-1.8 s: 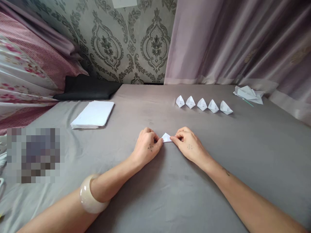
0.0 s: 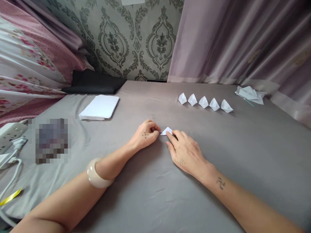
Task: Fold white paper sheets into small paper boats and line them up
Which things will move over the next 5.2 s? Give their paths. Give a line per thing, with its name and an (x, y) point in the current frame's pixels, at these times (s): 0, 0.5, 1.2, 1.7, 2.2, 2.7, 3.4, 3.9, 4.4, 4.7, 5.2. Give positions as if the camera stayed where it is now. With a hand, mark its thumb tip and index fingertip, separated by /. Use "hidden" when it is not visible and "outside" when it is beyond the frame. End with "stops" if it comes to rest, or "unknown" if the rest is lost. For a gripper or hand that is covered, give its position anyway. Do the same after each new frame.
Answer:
folded white paper boat: (167, 131) (167, 132) (168, 132) (173, 132) (176, 131) (177, 139) (172, 130) (173, 131) (177, 131) (175, 137) (175, 145)
left hand: (155, 132)/(161, 132) (162, 133)/(160, 134) (165, 134)/(162, 133) (171, 135)/(170, 135) (174, 134)/(173, 134) (181, 142)/(175, 143) (171, 129)/(170, 137) (174, 131)/(173, 132) (176, 136)/(173, 137) (175, 130)/(176, 135) (178, 140)/(173, 146)
right hand: (169, 142)/(166, 133) (170, 143)/(167, 133) (172, 139)/(167, 136) (175, 136)/(175, 129) (183, 132)/(178, 130) (185, 134)/(183, 138) (173, 138)/(173, 147) (178, 133)/(177, 133) (177, 135)/(174, 135) (177, 137)/(172, 138) (177, 145)/(172, 146)

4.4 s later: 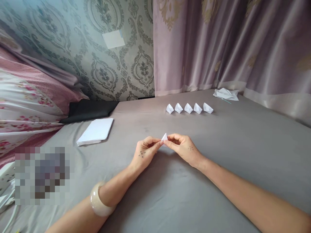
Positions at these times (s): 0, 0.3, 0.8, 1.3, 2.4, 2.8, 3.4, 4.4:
folded white paper boat: (165, 138) (164, 144) (165, 150) (166, 150) (163, 144) (163, 142) (162, 144) (162, 144)
left hand: (164, 142)/(164, 144) (161, 137)/(165, 141) (164, 145)/(164, 152) (167, 148)/(165, 152) (164, 140)/(164, 143) (165, 141)/(164, 144) (162, 140)/(162, 145) (161, 143)/(160, 144)
right hand: (165, 141)/(164, 142) (164, 143)/(162, 145) (165, 150)/(163, 152) (168, 146)/(169, 153) (163, 144)/(163, 148) (163, 141)/(165, 143) (165, 146)/(162, 146) (165, 143)/(163, 145)

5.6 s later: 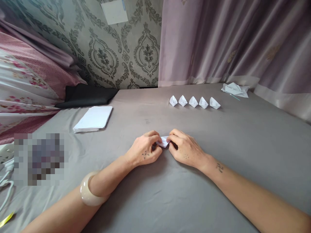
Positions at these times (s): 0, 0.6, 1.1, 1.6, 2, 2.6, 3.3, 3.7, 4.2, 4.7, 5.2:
left hand: (156, 146)/(162, 145) (160, 142)/(164, 144) (159, 142)/(163, 144) (158, 143)/(164, 143) (159, 141)/(161, 144) (159, 142)/(162, 145) (162, 144)/(165, 148) (163, 143)/(165, 147) (166, 146)/(169, 147) (165, 144)/(166, 146) (160, 142)/(166, 145)
right hand: (173, 143)/(168, 143) (172, 144)/(167, 146) (170, 145)/(168, 148) (167, 142)/(168, 146) (168, 141)/(168, 143) (168, 143)/(167, 145) (171, 145)/(170, 149) (170, 144)/(170, 149) (170, 142)/(170, 144) (171, 143)/(170, 148) (172, 141)/(169, 139)

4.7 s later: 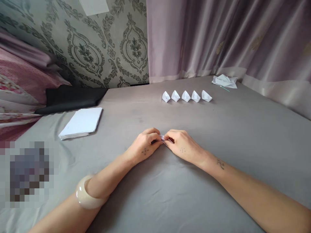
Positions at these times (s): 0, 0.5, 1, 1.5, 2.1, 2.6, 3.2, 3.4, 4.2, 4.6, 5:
folded white paper boat: (163, 139) (163, 140) (161, 136) (159, 138) (161, 139) (161, 140) (159, 140) (159, 140) (153, 132) (152, 132) (157, 105)
left hand: (161, 142)/(162, 144) (155, 140)/(162, 142) (161, 134)/(161, 131) (161, 133)/(162, 137) (161, 134)/(161, 143) (160, 135)/(155, 146) (158, 133)/(157, 141) (158, 133)/(154, 141) (152, 130)/(152, 129) (152, 123)/(151, 130) (145, 119)/(144, 121)
right hand: (167, 140)/(166, 145) (168, 138)/(164, 136) (165, 133)/(162, 134) (163, 136)/(160, 139) (163, 135)/(162, 142) (161, 134)/(163, 138) (159, 134)/(160, 138) (160, 135)/(160, 138) (158, 143)/(153, 140) (157, 142)/(153, 143) (159, 111)/(156, 111)

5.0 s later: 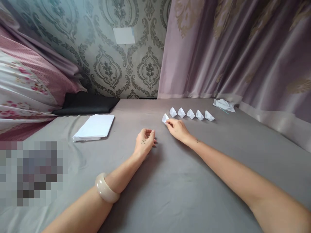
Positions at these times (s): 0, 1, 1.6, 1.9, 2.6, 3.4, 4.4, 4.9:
folded white paper boat: (166, 119) (166, 112) stops
left hand: (155, 130)/(153, 132) (156, 135)/(155, 135) (116, 127)/(111, 126) unknown
right hand: (167, 124)/(165, 125) (166, 153)/(161, 152) (168, 154)/(164, 155) (167, 154)/(163, 155) (168, 153)/(164, 154) stops

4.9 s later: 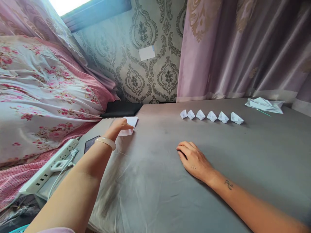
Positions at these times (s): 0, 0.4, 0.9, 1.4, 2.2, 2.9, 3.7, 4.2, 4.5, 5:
white paper sheet: (126, 126) (126, 125) (129, 122) (185, 143) (186, 149) (186, 147) stops
left hand: (133, 128)/(126, 129) (129, 127)/(126, 126) (132, 120)/(131, 124) (190, 148)/(186, 156) (182, 165)/(191, 162) (180, 152)/(178, 159) (177, 147)/(171, 156) (177, 147)/(171, 155) (177, 147)/(172, 154) (176, 157)/(181, 157)
right hand: (181, 152)/(176, 152) (181, 152)/(177, 152) (181, 151)/(175, 146) (197, 153)/(186, 145) (200, 163)/(187, 156) (195, 154)/(192, 158) (194, 147)/(203, 156) (196, 147)/(202, 156) (195, 147)/(201, 155) (192, 155)/(185, 150)

